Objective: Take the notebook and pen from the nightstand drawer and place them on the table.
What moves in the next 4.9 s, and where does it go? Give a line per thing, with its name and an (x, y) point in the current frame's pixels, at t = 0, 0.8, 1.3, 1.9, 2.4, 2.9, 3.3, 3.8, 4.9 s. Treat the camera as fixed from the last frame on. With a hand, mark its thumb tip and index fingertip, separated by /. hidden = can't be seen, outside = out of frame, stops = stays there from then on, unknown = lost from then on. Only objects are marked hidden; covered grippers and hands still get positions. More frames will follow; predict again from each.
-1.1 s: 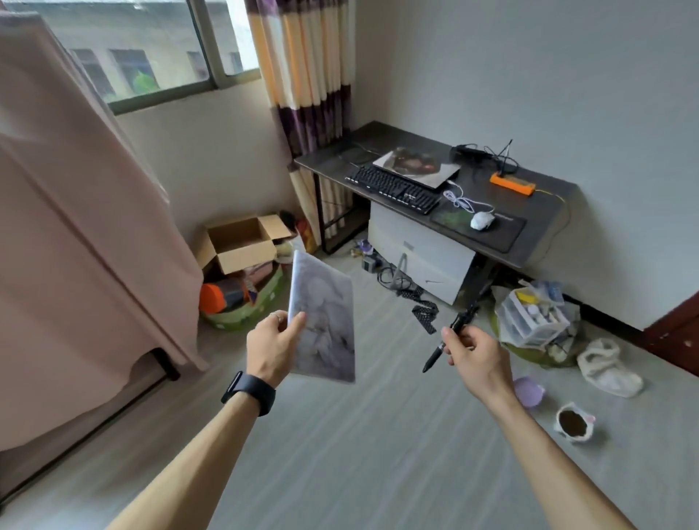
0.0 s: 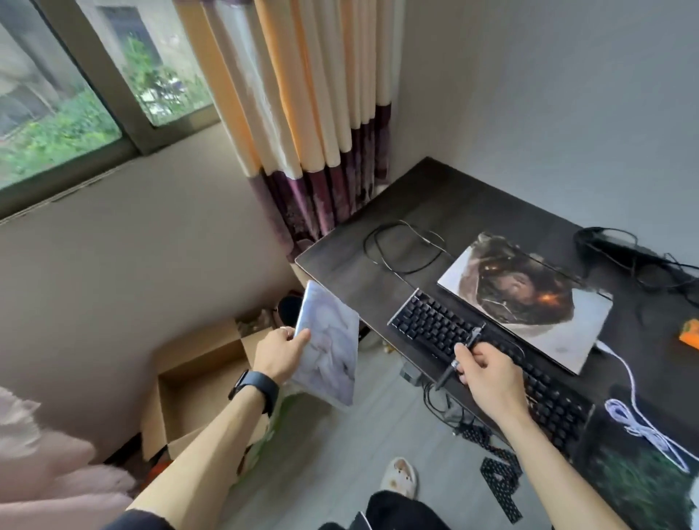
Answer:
purple illustrated notebook: (327, 344) (330, 267) (335, 268) (359, 268) (361, 263) stops
black pen: (460, 357) (382, 271) (396, 255) (427, 232) (410, 251) (383, 286) stops
looped black cable: (404, 247) (404, 247) (403, 237) (446, 216) (434, 221) stops
left hand: (306, 329)/(295, 349) (312, 255)/(307, 260) (333, 255)/(336, 238) (359, 254)/(367, 231) (359, 251)/(361, 233) (359, 271)/(366, 248) (351, 268)/(363, 248) (354, 269)/(364, 249) (355, 272)/(365, 253)
right hand: (458, 346)/(463, 373) (384, 256)/(381, 271) (394, 245)/(388, 250) (433, 223)/(428, 225) (417, 238)/(412, 244) (385, 273)/(392, 280) (382, 279)/(387, 285) stops

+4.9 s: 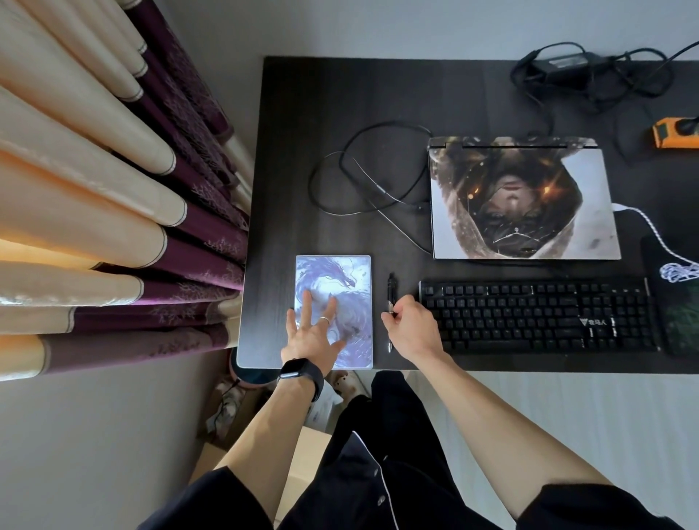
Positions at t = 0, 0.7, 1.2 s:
left hand: (348, 336)/(334, 296) (408, 325)/(396, 291) (506, 330)/(485, 290)
right hand: (386, 312)/(398, 315) (484, 330)/(483, 325) (594, 343)/(602, 306)

